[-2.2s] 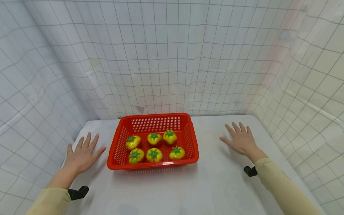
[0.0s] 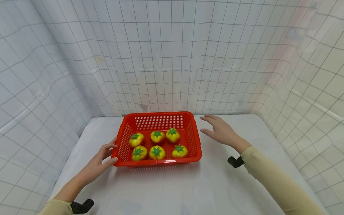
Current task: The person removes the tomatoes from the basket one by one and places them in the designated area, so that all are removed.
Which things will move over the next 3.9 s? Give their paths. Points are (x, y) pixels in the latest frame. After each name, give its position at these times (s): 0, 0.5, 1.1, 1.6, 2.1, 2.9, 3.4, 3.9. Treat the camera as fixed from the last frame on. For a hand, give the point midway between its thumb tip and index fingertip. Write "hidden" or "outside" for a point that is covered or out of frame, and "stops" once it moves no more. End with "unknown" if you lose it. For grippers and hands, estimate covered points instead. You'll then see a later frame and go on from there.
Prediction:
right hand: (196, 124) (181, 120) (169, 121) (167, 122) (165, 126) (168, 131) (168, 135) (166, 135)

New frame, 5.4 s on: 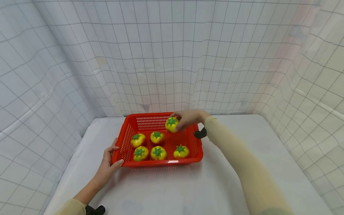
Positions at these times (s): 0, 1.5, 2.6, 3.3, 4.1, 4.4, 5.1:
yellow-red tomato with green stem: (173, 125) (205, 114) (218, 125) (218, 130) (219, 136) stops
right hand: (166, 125) (199, 114) (212, 124) (213, 130) (213, 136) stops

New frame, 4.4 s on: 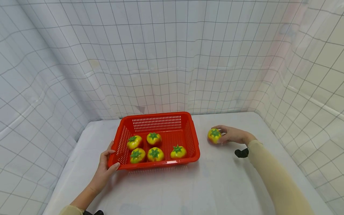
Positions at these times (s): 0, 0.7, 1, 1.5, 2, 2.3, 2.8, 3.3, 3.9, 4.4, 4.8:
right hand: (209, 136) (208, 136) (208, 136) (209, 135) (210, 135) (213, 134) (219, 129) (216, 125) (204, 125) (188, 126) (176, 127)

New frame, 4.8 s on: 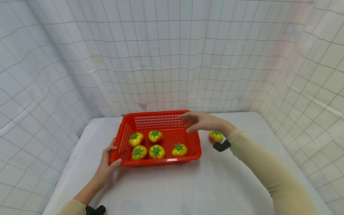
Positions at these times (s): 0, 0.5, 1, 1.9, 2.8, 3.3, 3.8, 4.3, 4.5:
yellow-red tomato with green stem: (155, 137) (155, 137) (155, 137) (155, 137) (155, 137) (155, 137) (154, 136) (155, 132) (157, 129)
right hand: (178, 125) (167, 125) (157, 125) (151, 129) (150, 135) (149, 138) (148, 138) (149, 133) (150, 131)

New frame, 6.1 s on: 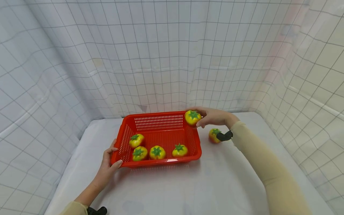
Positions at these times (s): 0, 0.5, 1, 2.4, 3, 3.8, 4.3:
yellow-red tomato with green stem: (193, 118) (208, 117) (222, 118) (232, 130) (234, 134) stops
right hand: (185, 119) (201, 118) (215, 119) (226, 130) (227, 133) stops

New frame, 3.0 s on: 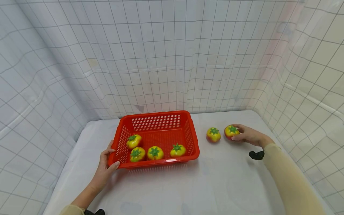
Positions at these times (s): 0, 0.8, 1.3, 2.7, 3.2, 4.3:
right hand: (225, 132) (225, 133) (225, 134) (227, 133) (236, 132) (221, 120)

